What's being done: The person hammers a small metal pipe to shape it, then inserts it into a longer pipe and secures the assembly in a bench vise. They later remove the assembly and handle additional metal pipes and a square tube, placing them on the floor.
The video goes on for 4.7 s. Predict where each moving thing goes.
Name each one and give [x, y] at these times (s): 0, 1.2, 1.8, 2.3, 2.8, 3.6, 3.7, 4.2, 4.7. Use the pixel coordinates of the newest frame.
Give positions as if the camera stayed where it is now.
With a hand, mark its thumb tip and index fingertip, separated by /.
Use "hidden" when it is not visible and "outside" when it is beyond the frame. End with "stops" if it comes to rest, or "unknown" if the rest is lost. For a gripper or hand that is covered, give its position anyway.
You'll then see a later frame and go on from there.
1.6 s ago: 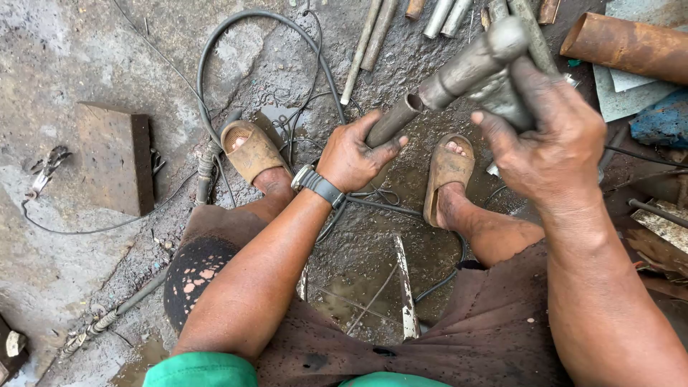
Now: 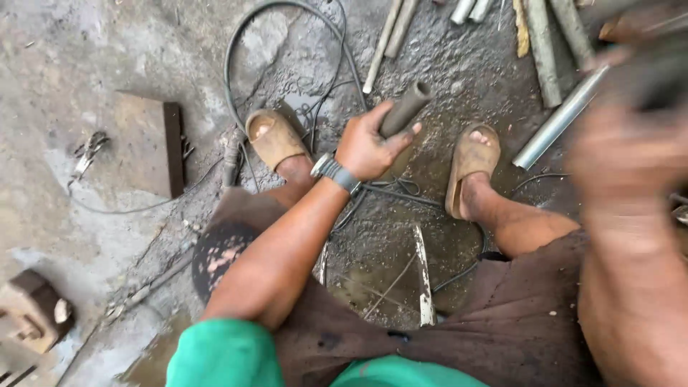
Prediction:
metal ball-peen hammer: [650, 70] [645, 69] [597, 98] [574, 112] [584, 106] [597, 88] [587, 87] [503, 89] [486, 98]
short dark metal pipe: [404, 110] [403, 104] [414, 121] [463, 90] [519, 55] [493, 109] [483, 112] [445, 132] [441, 119]
long galvanized pipe with rusty end: hidden [356, 193] [384, 183] [374, 126] [354, 106] [409, 136] [412, 136] [413, 147] [373, 155]
left hand: [418, 130]/[412, 113] [421, 131]/[408, 122] [456, 140]/[427, 121] [335, 44]/[338, 67] [333, 46]/[347, 56] [419, 149]/[429, 115] [419, 152]/[434, 116] [444, 155]/[437, 114] [442, 152]/[432, 121]
right hand: [625, 51]/[627, 38] [562, 50]/[595, 35] unknown

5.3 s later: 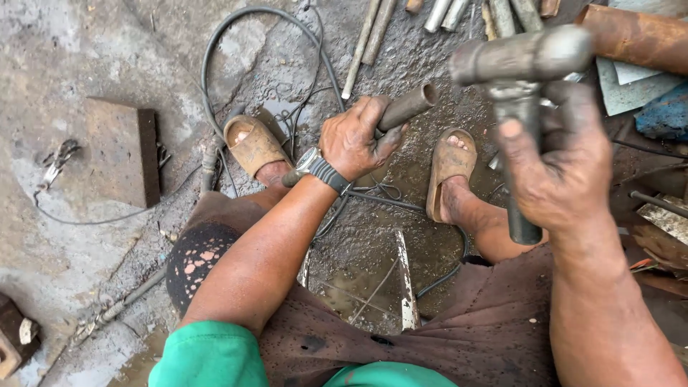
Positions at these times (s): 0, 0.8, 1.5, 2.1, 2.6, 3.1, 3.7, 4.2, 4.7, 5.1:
metal ball-peen hammer: [518, 102] [620, 157] [484, 96] [461, 110] [496, 128] [529, 128] [508, 153] [466, 124] [508, 83] [555, 107]
short dark metal pipe: [406, 108] [393, 107] [423, 124] [419, 130] [413, 117] [403, 145] hidden hidden [420, 117] [510, 75]
long galvanized pipe with rusty end: [339, 153] [340, 137] [370, 151] [369, 154] [355, 150] [347, 168] [335, 153] [323, 136] [374, 157] [365, 147]
left hand: [404, 131]/[389, 104] [389, 138]/[379, 109] [425, 145]/[415, 111] [423, 148]/[414, 115] [416, 133]/[404, 112] [396, 154]/[388, 127] unknown
right hand: [508, 123]/[534, 95] [601, 101]/[585, 117] [435, 128]/[453, 101] [431, 132]/[453, 118] [482, 141]/[497, 112] [501, 129]/[513, 139] [497, 93]/[514, 102] [419, 127]/[444, 111] [439, 86]/[472, 66] [578, 41]/[591, 23]

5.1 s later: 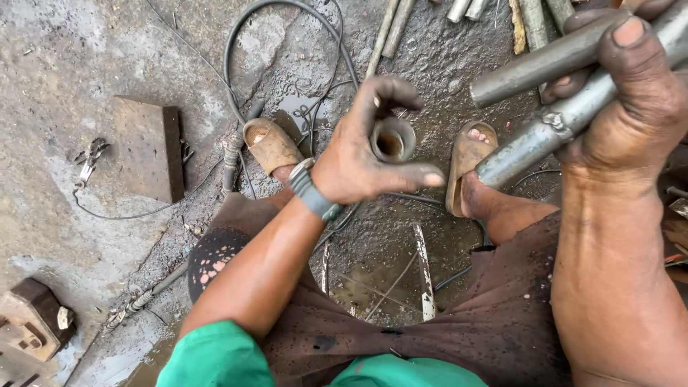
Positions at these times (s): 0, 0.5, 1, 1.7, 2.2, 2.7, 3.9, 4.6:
metal ball-peen hammer: [591, 97] [573, 58] [551, 69] [614, 85] outside hidden [624, 65] [567, 121]
short dark metal pipe: [543, 65] [469, 96] [454, 100] [432, 100] [445, 103] [437, 97] [559, 52] [526, 82]
long galvanized pipe with rusty end: [391, 141] [402, 141] [402, 135] [367, 139] [360, 147] [366, 136] [407, 165] [305, 109]
left hand: [431, 178]/[412, 96] [441, 162]/[424, 110] [443, 144]/[426, 92] [429, 123]/[415, 83] [441, 125]/[433, 85] [437, 128]/[427, 88] [431, 168]/[423, 151] [205, 9]/[235, 34]
right hand: [619, 27]/[633, 8] [500, 69]/[544, 46] [464, 85]/[486, 74] [585, 104]/[601, 97] [556, 138]/[568, 121] unknown

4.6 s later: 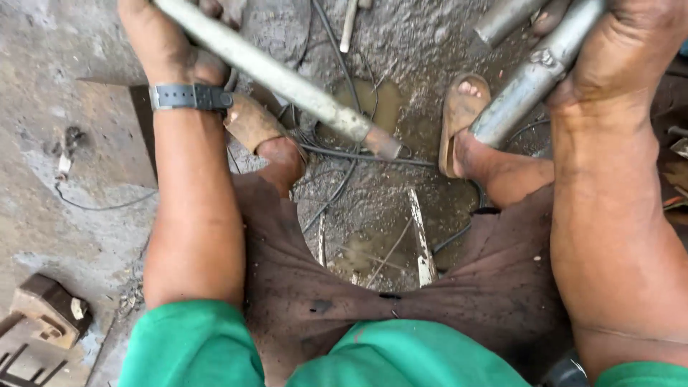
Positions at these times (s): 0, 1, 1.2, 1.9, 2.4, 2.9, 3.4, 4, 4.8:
metal ball-peen hammer: [554, 59] [511, 2] [492, 20] [521, 29] [650, 138] [579, 85] [486, 16] outside outside
short dark metal pipe: [507, 17] [426, 47] [420, 52] [400, 59] [397, 51] [389, 40] [414, 69] [525, 0] outside
long galvanized pipe with rusty end: [269, 73] [373, 94] [364, 104] [337, 103] [320, 101] [321, 92] [333, 101] [359, 96] [244, 12]
left hand: outside [402, 119]/[400, 72] [425, 116]/[411, 46] [405, 85]/[386, 47] [402, 79]/[380, 56] [397, 65]/[371, 45] [423, 97]/[399, 62] [376, 99]/[372, 82] outside
right hand: outside [441, 34]/outside [428, 53]/[464, 10] [481, 50]/[512, 1] [606, 75]/[615, 81] unknown

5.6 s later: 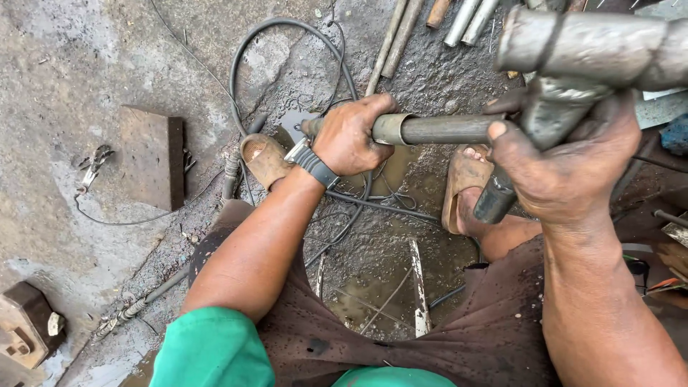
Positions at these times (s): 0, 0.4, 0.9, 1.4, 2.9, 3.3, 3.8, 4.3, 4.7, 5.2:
metal ball-peen hammer: [559, 108] [446, 132] [446, 113] [617, 199] [580, 155] [615, 103] [563, 120] [457, 126] [444, 120] [442, 116]
short dark metal pipe: [457, 130] [426, 146] [409, 144] [399, 106] [545, 86] [518, 94] [464, 138] [435, 144] [423, 144] [415, 138]
long galvanized pipe with rusty end: [360, 129] [366, 140] [374, 157] [352, 139] [377, 145] [393, 142] [387, 146] [387, 158] [371, 159] [364, 156]
left hand: [387, 147]/[394, 118] [414, 163]/[407, 129] [421, 156]/[407, 138] [405, 126]/[385, 120] [396, 157]/[387, 137] [406, 161]/[405, 132] [402, 167]/[404, 134] [429, 169]/[428, 121] [439, 154]/[420, 137] [428, 164]/[408, 146]
right hand: [496, 118]/[556, 85] [428, 146]/[462, 119] [423, 132]/[454, 101] [565, 107]/[544, 79] [592, 88]/[603, 50] [579, 89]/[608, 46] [498, 132]/[553, 110] [439, 142]/[471, 102] [434, 141]/[461, 98] [416, 141]/[447, 95]

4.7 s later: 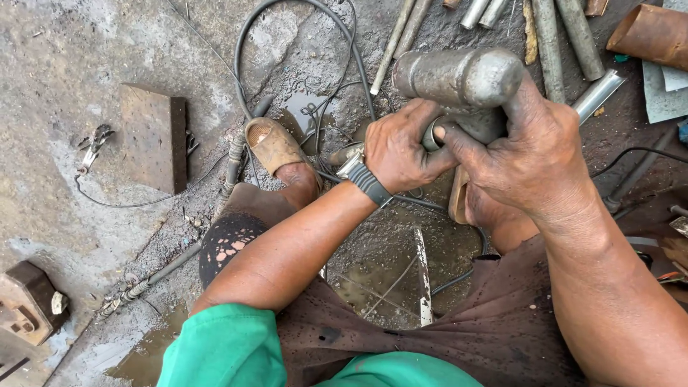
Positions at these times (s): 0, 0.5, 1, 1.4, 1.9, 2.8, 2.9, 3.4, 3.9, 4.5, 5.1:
metal ball-peen hammer: [468, 108] [467, 103] [591, 93] [656, 82] [501, 125] [485, 157] [485, 155] [486, 150] [630, 117] [564, 58] [391, 18]
short dark metal pipe: [443, 132] [435, 125] [426, 118] [431, 111] [428, 127] [437, 115] [438, 114] [444, 107] [634, 77] [495, 87] [364, 37]
long galvanized pipe with rusty end: [387, 146] [379, 143] [374, 139] [371, 130] [372, 145] [392, 151] [392, 157] [399, 178] [309, 74] [262, 67] [175, 107]
left hand: [460, 143]/[439, 125] [446, 153]/[425, 133] [443, 136]/[415, 125] [450, 148]/[421, 134] [447, 141]/[418, 131] [435, 81]/[427, 104] [441, 89]/[432, 109] [472, 161]/[464, 134] [212, 13]/[237, 32] outside/[209, 24] [94, 77]/[137, 85]
right hand: [455, 129]/[488, 84] [437, 129]/[474, 80] [555, 111]/[581, 82] [570, 121]/[613, 69] [504, 155]/[502, 137] [457, 91]/[476, 109] [456, 92]/[471, 104] [465, 90]/[483, 98] [641, 27]/[633, 47] [531, 39]/[548, 34] [375, 26]/[392, 0]

